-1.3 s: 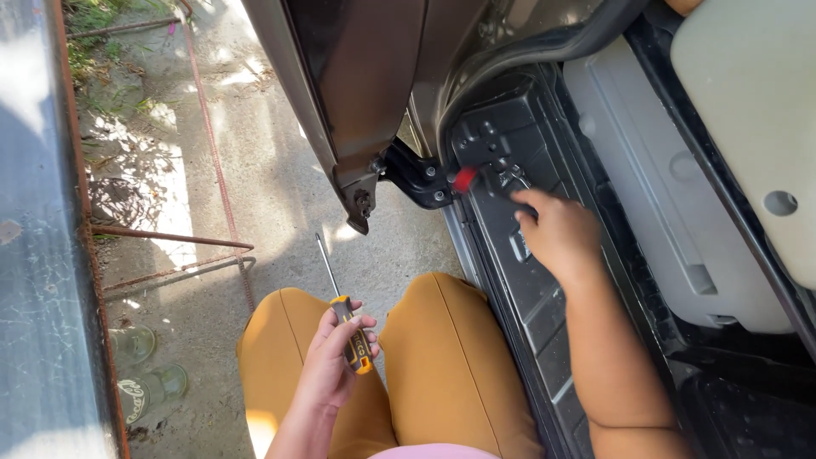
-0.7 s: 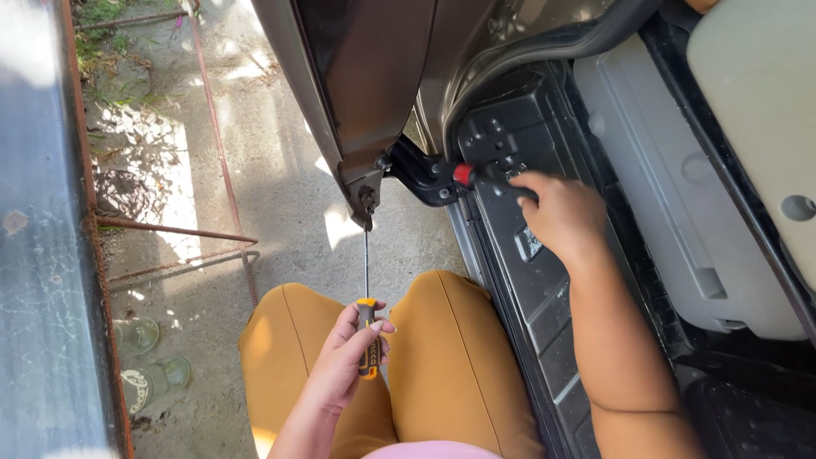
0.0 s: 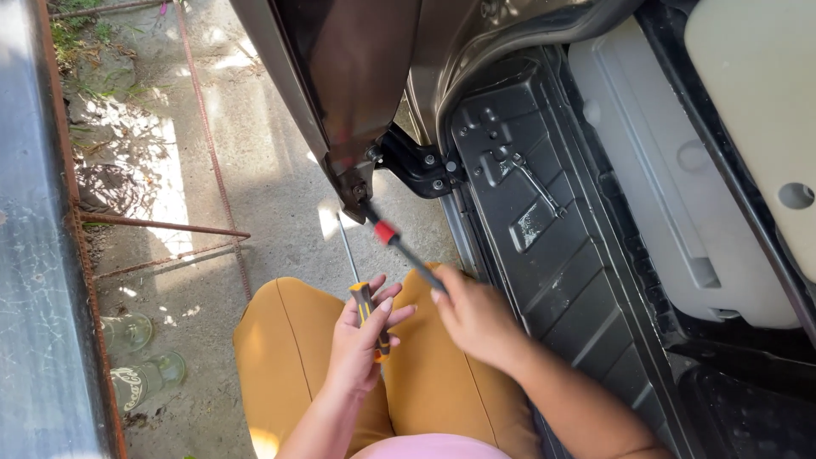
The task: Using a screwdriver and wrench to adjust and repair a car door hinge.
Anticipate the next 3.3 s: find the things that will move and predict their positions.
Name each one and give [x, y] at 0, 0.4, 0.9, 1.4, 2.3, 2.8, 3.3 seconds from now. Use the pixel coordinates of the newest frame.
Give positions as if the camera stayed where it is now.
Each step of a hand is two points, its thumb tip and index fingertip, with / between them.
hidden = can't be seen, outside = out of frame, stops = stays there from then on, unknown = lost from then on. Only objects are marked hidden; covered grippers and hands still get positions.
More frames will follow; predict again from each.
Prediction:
yellow and black screwdriver: [361, 291] [346, 296] [317, 312] [317, 312] [510, 167] [534, 166] [563, 187]
black brush with red collar: [402, 249] [368, 299] [341, 314] [342, 314] [505, 161] [521, 162] [531, 174]
chrome socket wrench: [538, 186] [538, 186] [518, 166] [469, 147] [569, 203] [622, 242] hidden
left hand: [388, 302]/[383, 278] [380, 303]/[367, 280] [348, 319]/[339, 295] [348, 322]/[340, 296] [523, 191]/[500, 175] [547, 192]/[520, 159] [541, 182]/[553, 173]
right hand: [437, 294]/[429, 271] [478, 226]/[484, 208] [530, 176]/[537, 171] [486, 157]/[492, 152] [545, 210]/[564, 191] [544, 235]/[554, 218] [549, 233]/[556, 228]

